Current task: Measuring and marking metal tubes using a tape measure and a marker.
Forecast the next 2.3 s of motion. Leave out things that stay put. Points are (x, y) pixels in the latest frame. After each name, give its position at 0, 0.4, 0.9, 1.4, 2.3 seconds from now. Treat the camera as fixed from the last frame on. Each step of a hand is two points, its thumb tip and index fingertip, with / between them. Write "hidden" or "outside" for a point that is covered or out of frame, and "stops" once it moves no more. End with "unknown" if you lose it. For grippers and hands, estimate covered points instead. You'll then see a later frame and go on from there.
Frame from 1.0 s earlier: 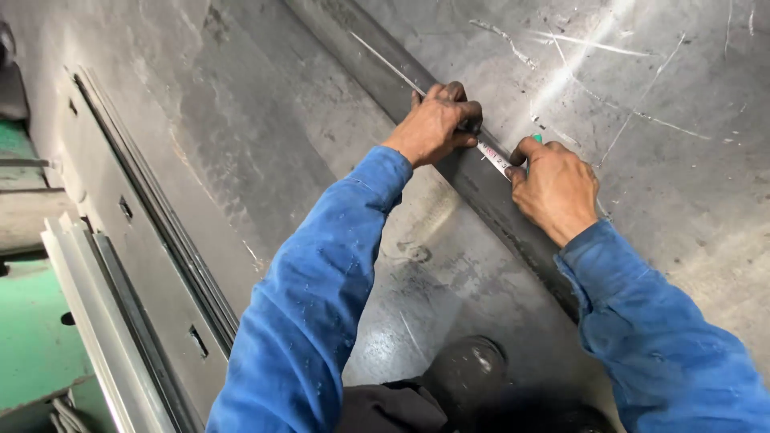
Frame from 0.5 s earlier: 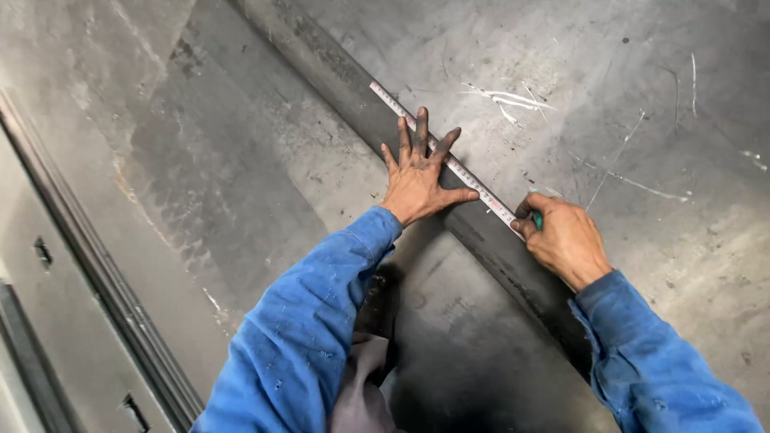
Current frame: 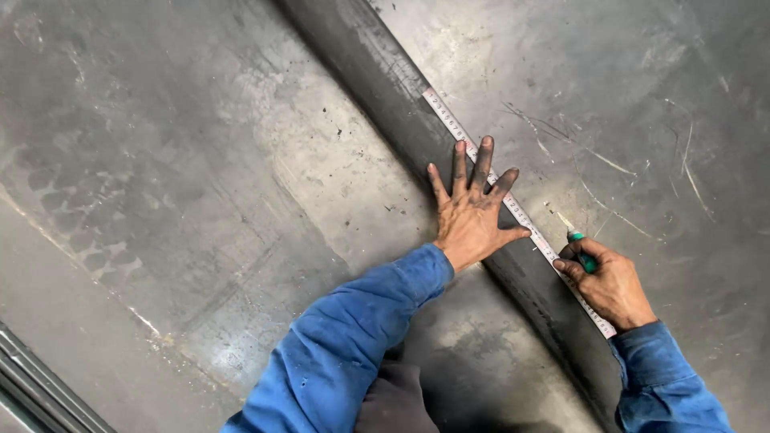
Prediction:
white measuring tape strip: (517, 213) (510, 204) (502, 192) stops
green marker pen: (580, 247) (549, 131) (445, 62) (438, 62) (448, 63)
left hand: (529, 234)/(517, 168) (528, 231)/(510, 169) (511, 229)/(503, 190) (508, 228)/(501, 202) (510, 225)/(507, 184)
right hand: (561, 266)/(566, 263) (527, 138)/(529, 112) (430, 76)/(437, 76) (424, 74)/(431, 73) (432, 72)/(438, 65)

